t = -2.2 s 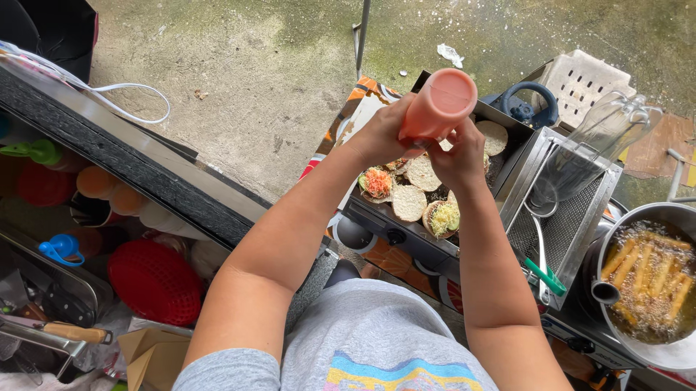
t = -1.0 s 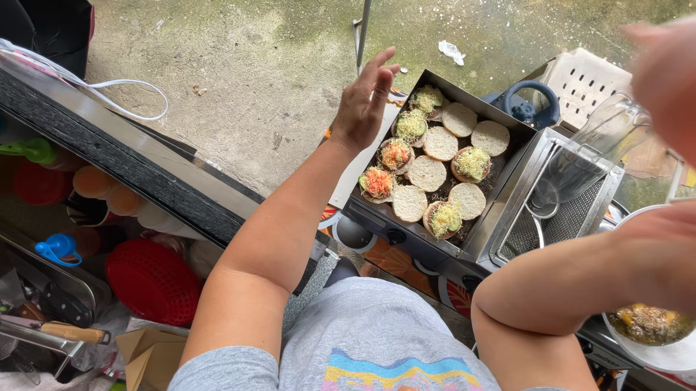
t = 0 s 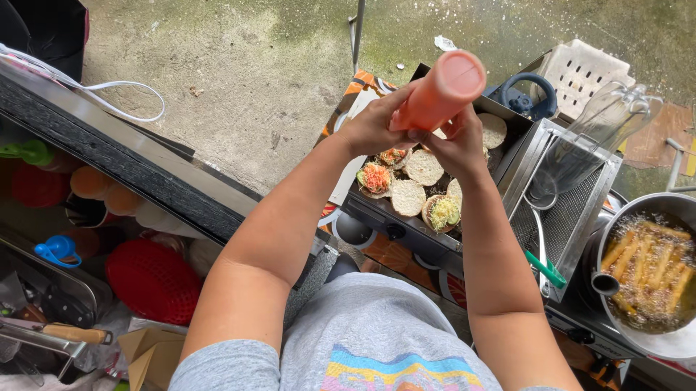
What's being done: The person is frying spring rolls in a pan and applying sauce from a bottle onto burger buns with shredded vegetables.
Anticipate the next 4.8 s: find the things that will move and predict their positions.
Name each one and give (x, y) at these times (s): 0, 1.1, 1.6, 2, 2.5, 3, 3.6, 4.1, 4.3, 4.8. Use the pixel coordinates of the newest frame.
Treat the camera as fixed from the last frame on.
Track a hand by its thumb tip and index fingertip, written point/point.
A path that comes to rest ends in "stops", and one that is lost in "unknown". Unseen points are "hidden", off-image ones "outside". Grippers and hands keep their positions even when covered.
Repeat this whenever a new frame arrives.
red sauce squeeze bottle: (442, 92) (435, 105) (431, 97) (426, 94) (433, 100) (449, 109) (456, 113) (435, 91) (435, 93) (448, 102)
left hand: (420, 141)/(426, 83) (423, 138)/(422, 100) (418, 129)/(418, 93) (416, 126)/(415, 89) (422, 134)/(420, 95) (433, 144)/(433, 105) (438, 146)/(441, 107) (422, 119)/(423, 83) (421, 121)/(420, 87) (434, 136)/(431, 102)
right hand: (408, 136)/(432, 89) (410, 127)/(430, 107) (407, 121)/(427, 101) (399, 117)/(420, 97) (409, 122)/(429, 105) (422, 129)/(442, 113) (432, 130)/(450, 115) (416, 110)/(432, 93) (410, 116)/(430, 96) (422, 126)/(441, 108)

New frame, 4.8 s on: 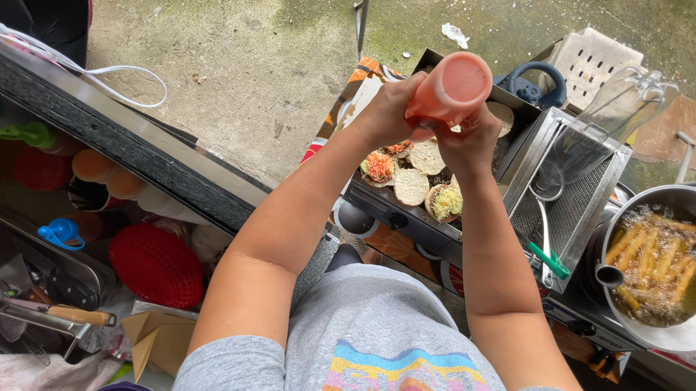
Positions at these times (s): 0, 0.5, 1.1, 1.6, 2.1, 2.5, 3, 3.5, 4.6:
red sauce squeeze bottle: (449, 92) (442, 86) (445, 90) (444, 92) (427, 85) (464, 81) (671, 36) (604, 22) (455, 40)
left hand: (434, 127)/(432, 92) (427, 121)/(422, 84) (431, 123)/(428, 88) (430, 119)/(431, 85) (412, 118)/(414, 67) (411, 130)/(416, 46) (371, 90)/(379, 51) (374, 89)/(381, 58) (431, 78)/(436, 21)
right hand: (422, 116)/(442, 98) (412, 111)/(434, 93) (422, 111)/(440, 96) (428, 109)/(442, 94) (400, 114)/(425, 81) (425, 100)/(470, 65) (523, 98)/(576, 76) (608, 51)/(657, 29) (426, 70)/(446, 43)

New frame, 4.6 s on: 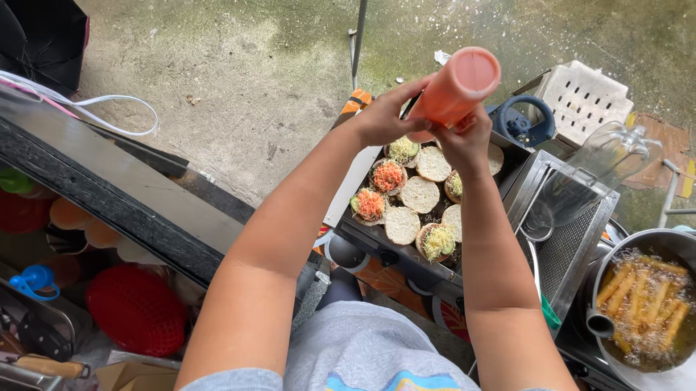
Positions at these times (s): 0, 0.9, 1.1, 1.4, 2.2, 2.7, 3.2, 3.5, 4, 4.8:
red sauce squeeze bottle: (455, 90) (446, 97) (446, 94) (445, 97) (463, 97) (472, 96) (475, 104) (464, 114) (462, 109) (473, 81)
left hand: (430, 125)/(436, 72) (431, 124)/(433, 93) (433, 122)/(437, 92) (431, 126)/(434, 97) (444, 125)/(448, 95) (452, 124)/(458, 93) (456, 131)/(463, 102) (442, 139)/(450, 108) (442, 136)/(449, 108) (450, 111)/(458, 81)
right hand: (425, 118)/(445, 92) (417, 121)/(434, 102) (419, 116)/(435, 99) (417, 122)/(434, 104) (429, 120)/(448, 105) (438, 119)/(459, 101) (442, 126)/(461, 109) (429, 135)/(448, 117) (427, 131)/(448, 112) (434, 105)/(454, 88)

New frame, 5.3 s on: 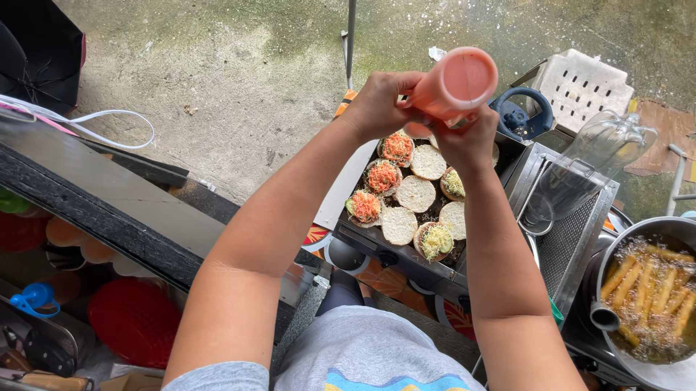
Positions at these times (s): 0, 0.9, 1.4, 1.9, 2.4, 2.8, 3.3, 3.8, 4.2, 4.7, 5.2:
red sauce squeeze bottle: (452, 87) (477, 78) (564, 66) (447, 70) (446, 57) (455, 61) (461, 72) (471, 64) (455, 50) (442, 68) (438, 73)
left hand: (432, 120)/(437, 90) (467, 147)/(430, 47) (372, 102)/(361, 68) (360, 125)/(357, 110) (358, 123)/(354, 110) (361, 129)/(357, 114) (360, 131)/(357, 117) (371, 139)/(365, 117) (432, 102)/(420, 42) (428, 110)/(430, 56) (426, 100)/(425, 65)
right hand: (416, 113)/(435, 93) (431, 109)/(474, 70) (488, 63)/(540, 43) (416, 89)/(442, 72) (415, 75)/(437, 61) (422, 78)/(443, 65) (430, 85)/(453, 70) (434, 83)/(457, 71) (419, 76)/(447, 51) (420, 108)/(436, 66) (429, 93)/(439, 71)

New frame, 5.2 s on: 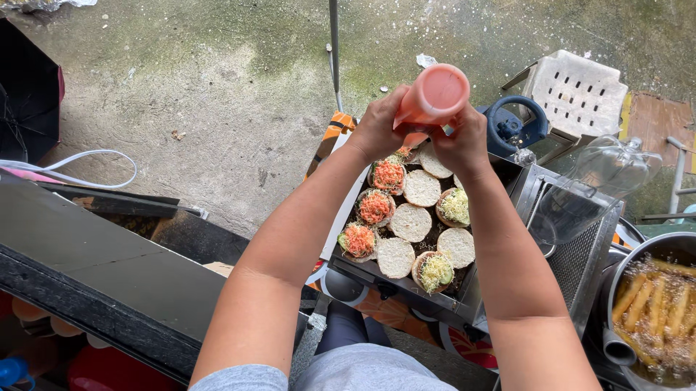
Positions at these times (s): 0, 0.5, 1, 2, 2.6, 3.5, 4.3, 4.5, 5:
red sauce squeeze bottle: (432, 100) (437, 96) (452, 95) (458, 98) (502, 113) (514, 205) (536, 192) (535, 209) (544, 210)
left hand: (422, 126)/(418, 92) (427, 122)/(422, 88) (440, 122)/(438, 87) (445, 126)/(445, 90) (476, 151)/(492, 93) (493, 226)/(499, 197) (512, 215)/(522, 182) (508, 221)/(524, 193) (516, 221)/(532, 192)
right hand: (424, 120)/(433, 98) (423, 116)/(437, 96) (436, 115)/(453, 96) (441, 117)/(460, 99) (472, 146)/(492, 122) (496, 221)/(516, 209) (519, 206)/(540, 196) (517, 219)/(540, 209) (528, 220)/(550, 209)

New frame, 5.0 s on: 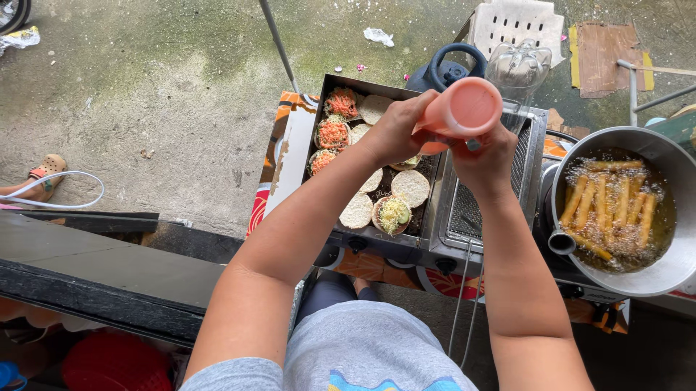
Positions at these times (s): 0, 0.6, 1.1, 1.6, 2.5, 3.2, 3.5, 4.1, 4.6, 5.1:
red sauce squeeze bottle: (458, 114) (469, 118) (443, 95) (445, 119) (456, 97) (490, 128) (616, 219) (409, 199) (401, 224) (406, 225)
left hand: (439, 134)/(443, 99) (448, 136)/(454, 104) (431, 122)/(429, 87) (426, 139)/(429, 108) (434, 125)/(441, 86) (470, 162)/(457, 73) (557, 239)/(613, 149) (403, 235)/(396, 181) (399, 250)/(390, 218) (402, 242)/(395, 216)
right hand: (446, 127)/(460, 111) (456, 130)/(471, 117) (429, 113)/(446, 97) (430, 135)/(448, 117) (434, 121)/(449, 104) (429, 160)/(465, 97) (567, 248)/(578, 148) (390, 230)/(411, 196) (387, 245)/(403, 223) (397, 240)/(408, 226)

